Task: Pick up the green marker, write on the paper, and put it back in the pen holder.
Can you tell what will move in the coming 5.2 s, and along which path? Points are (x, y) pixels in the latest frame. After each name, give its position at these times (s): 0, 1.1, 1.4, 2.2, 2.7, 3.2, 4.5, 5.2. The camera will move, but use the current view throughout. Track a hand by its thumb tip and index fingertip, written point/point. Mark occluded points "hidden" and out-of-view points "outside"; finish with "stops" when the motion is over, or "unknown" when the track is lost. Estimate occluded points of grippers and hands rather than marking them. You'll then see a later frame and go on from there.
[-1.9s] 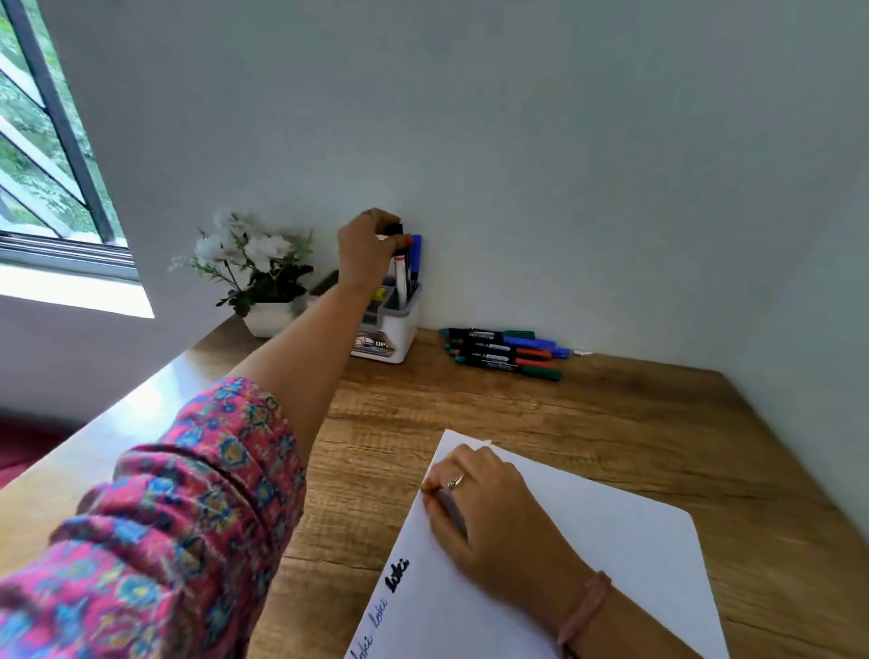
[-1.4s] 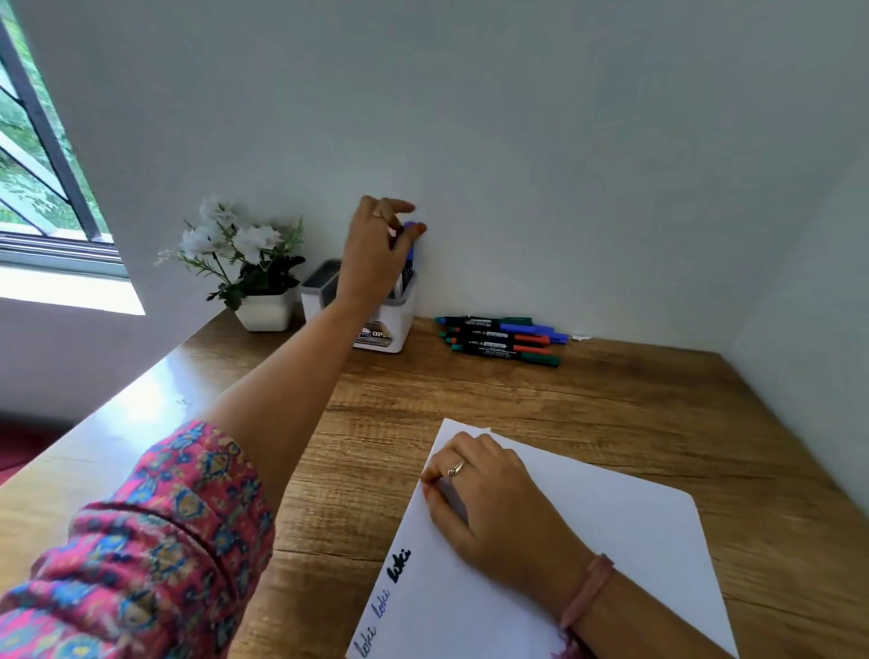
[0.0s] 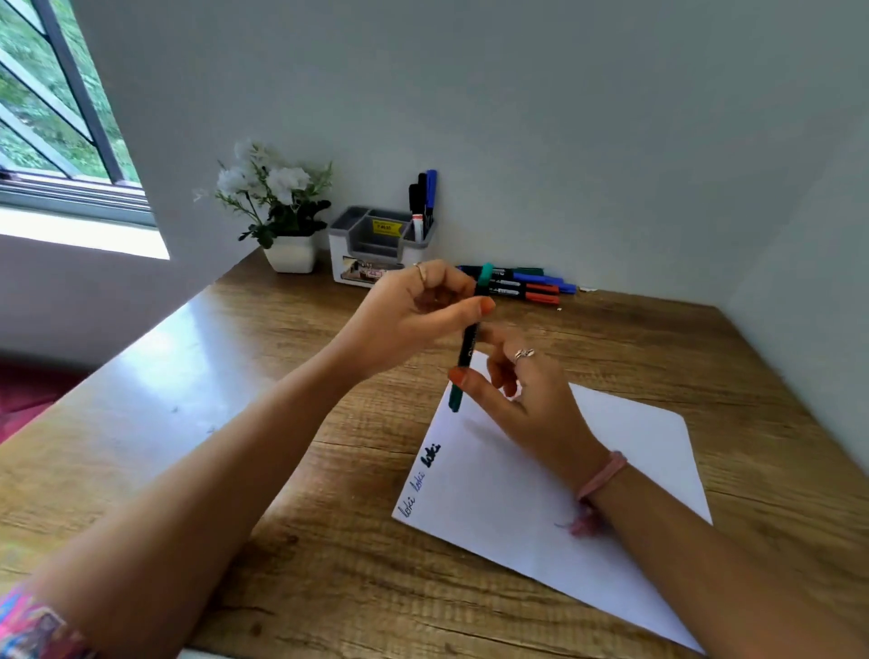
green marker: (470, 337) (539, 326) (498, 373) (488, 375) (492, 373) (492, 372) (520, 360) (492, 367)
left hand: (491, 307)/(483, 302) (453, 409)/(456, 367) (448, 406)/(466, 374) (446, 409)/(462, 374) (447, 408)/(465, 375) (447, 399)/(463, 374) (418, 359)/(440, 335) (428, 368)/(436, 352)
right hand: (457, 365)/(462, 340) (504, 325)/(492, 328) (459, 394)/(442, 398) (450, 415)/(443, 416) (454, 416)/(447, 415) (454, 412)/(450, 410) (491, 346)/(462, 347) (468, 360)/(462, 357)

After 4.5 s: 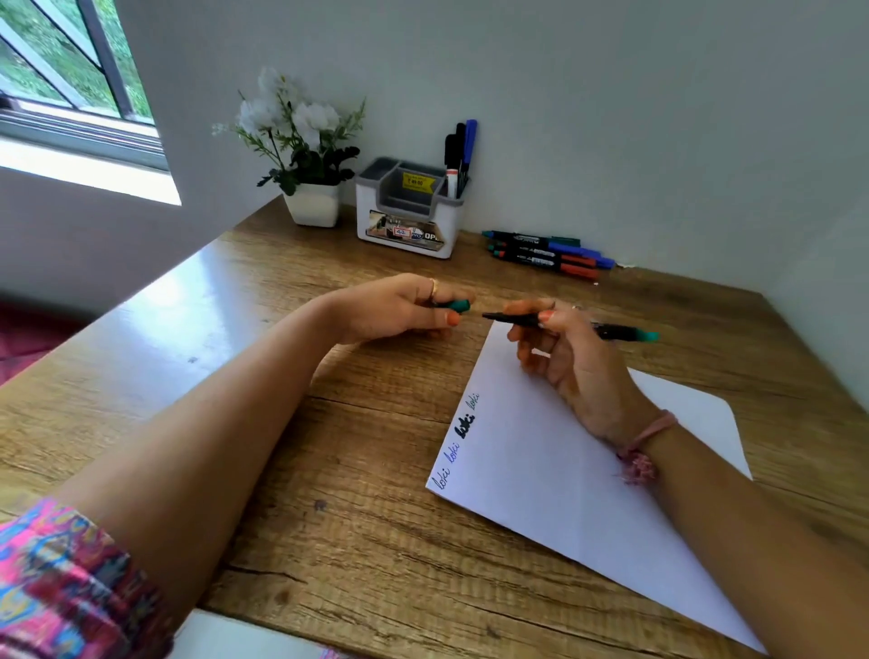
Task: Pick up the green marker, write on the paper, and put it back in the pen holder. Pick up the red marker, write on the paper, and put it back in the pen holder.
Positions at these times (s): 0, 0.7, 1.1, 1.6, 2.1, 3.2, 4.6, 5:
green marker: (570, 327) (537, 333) (540, 329) (502, 296) (393, 138) (449, 158) stops
red marker: (546, 265) (546, 265) (546, 265) (546, 265) (546, 265) (546, 265) (506, 318) (544, 298)
left hand: (453, 321)/(475, 298) (467, 330)/(475, 314) (479, 328)/(486, 312) (465, 275)/(466, 266) (359, 99)/(345, 98) (518, 172)/(518, 150) (543, 280)/(556, 258) (571, 299)/(560, 340)
right hand: (539, 310)/(506, 310) (512, 325)/(506, 320) (515, 321)/(508, 309) (496, 332)/(494, 309) (485, 359)/(479, 354) (490, 355)/(484, 359) (504, 322)/(498, 324) (540, 304)/(529, 304)

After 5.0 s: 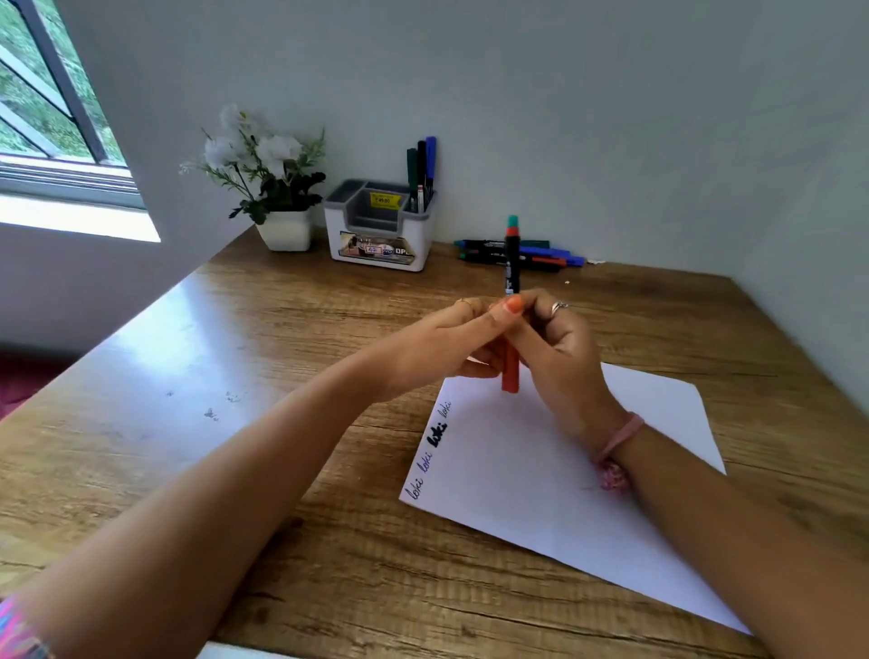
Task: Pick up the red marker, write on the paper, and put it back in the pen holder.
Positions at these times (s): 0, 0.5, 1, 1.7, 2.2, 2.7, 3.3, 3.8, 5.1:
red marker: (512, 302) (531, 277) (552, 282) (503, 337) (496, 337) (494, 335) (494, 333) stops
left hand: (523, 302)/(523, 341) (520, 295)/(520, 332) (498, 296)/(501, 338) (457, 374)/(452, 365) (449, 376)/(459, 348) (447, 374)/(464, 343) (449, 374)/(459, 316) (449, 375)/(459, 325) (422, 335)/(444, 302)
right hand: (498, 309)/(487, 309) (504, 294)/(488, 305) (524, 291)/(507, 296) (454, 385)/(445, 375) (453, 389)/(449, 384) (455, 386)/(448, 384) (446, 379)/(447, 378) (446, 377)/(452, 375) (473, 316)/(478, 315)

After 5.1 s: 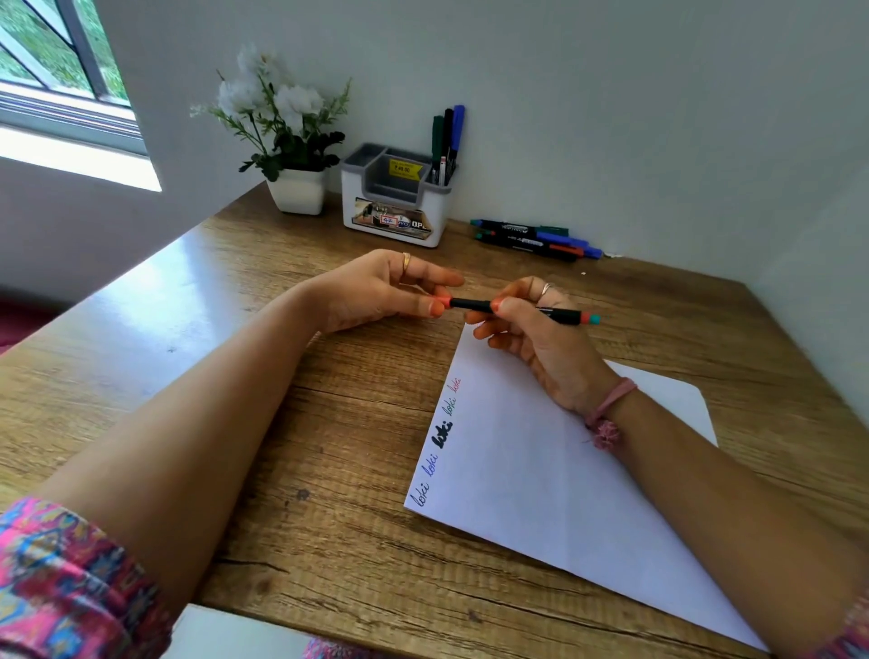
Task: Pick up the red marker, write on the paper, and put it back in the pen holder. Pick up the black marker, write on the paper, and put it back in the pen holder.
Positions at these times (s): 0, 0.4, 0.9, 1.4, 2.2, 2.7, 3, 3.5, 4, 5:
red marker: (516, 311) (517, 304) (506, 284) (394, 158) (450, 152) stops
black marker: (524, 247) (524, 247) (524, 247) (524, 247) (524, 247) (524, 247) (525, 255) (469, 224) (481, 265) (575, 249)
left hand: (438, 313)/(464, 281) (463, 302)/(471, 277) (469, 263)/(467, 244) (360, 120)/(351, 112) (440, 130)/(428, 97) (510, 237)/(508, 226) (502, 246)/(502, 238) (488, 172)/(484, 160) (498, 204)/(510, 204) (544, 264)/(540, 290)
right hand: (494, 298)/(501, 297) (491, 297)/(488, 288) (492, 287)/(485, 278) (479, 336)/(457, 336) (480, 336)/(464, 340) (481, 334)/(461, 337) (482, 335)/(462, 336) (496, 310)/(493, 296) (502, 277)/(488, 288) (553, 247)/(535, 253)

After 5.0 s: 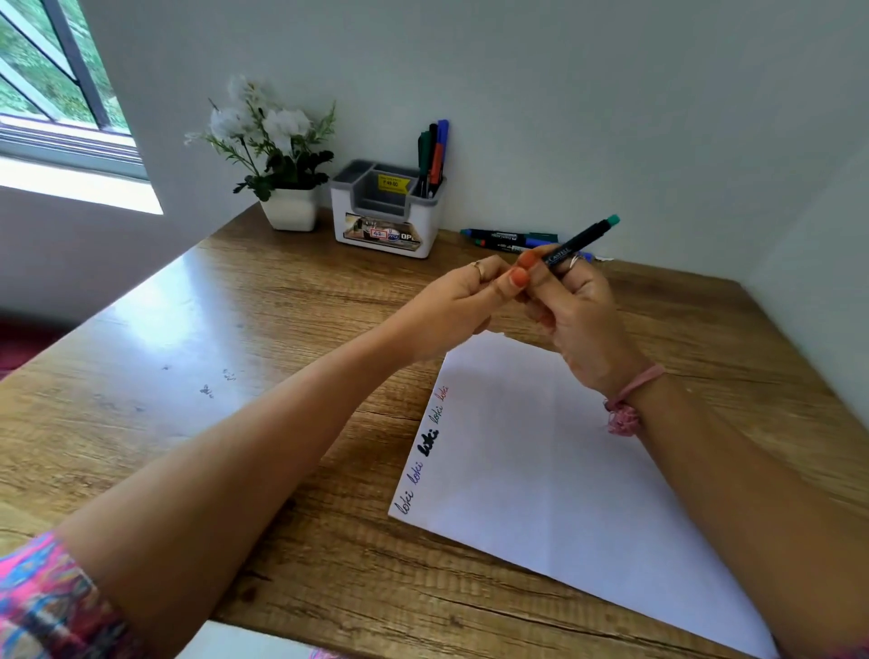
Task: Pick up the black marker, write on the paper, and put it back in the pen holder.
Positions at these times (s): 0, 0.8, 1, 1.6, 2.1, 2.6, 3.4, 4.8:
black marker: (555, 255) (514, 347) (511, 362) (495, 338) (489, 343) (491, 341) (493, 335) (534, 315)
white sheet of paper: (559, 473) (562, 480) (560, 509) stops
left hand: (522, 272)/(521, 297) (459, 347)/(472, 323) (460, 363)/(465, 337) (458, 372)/(458, 341) (457, 370)/(454, 342) (458, 371)/(455, 341) (457, 371)/(457, 343) (437, 311)/(457, 295)
right hand: (527, 255)/(512, 262) (469, 369)/(459, 360) (473, 398)/(457, 388) (464, 379)/(460, 374) (459, 384)/(455, 382) (456, 381)/(457, 379) (456, 370)/(456, 369) (517, 299)/(484, 299)

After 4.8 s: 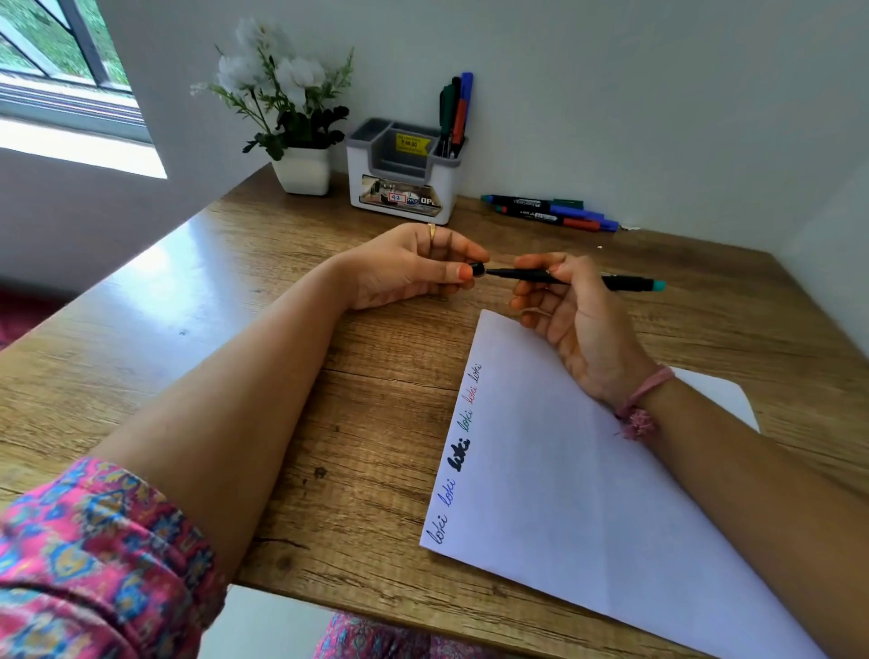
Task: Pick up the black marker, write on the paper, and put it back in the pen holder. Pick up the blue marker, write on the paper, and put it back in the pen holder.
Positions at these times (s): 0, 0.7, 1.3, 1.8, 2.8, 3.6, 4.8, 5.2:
black marker: (574, 279) (538, 279) (441, 158) (428, 68) (454, 121) stops
blue marker: (545, 208) (545, 208) (545, 208) (545, 208) (545, 208) (531, 186) (588, 234) (576, 303)
left hand: (465, 276)/(486, 259) (479, 277)/(485, 252) (403, 132)/(398, 123) (430, 28)/(400, 1) (540, 201)/(548, 187) (533, 171)/(527, 145) (573, 244)/(546, 286) (493, 319)/(489, 299)
right hand: (552, 264)/(517, 263) (516, 273)/(512, 262) (492, 306)/(489, 302) (491, 317)/(482, 316) (490, 318)/(485, 315) (503, 299)/(504, 288) (557, 245)/(536, 239) (518, 305)/(529, 301)

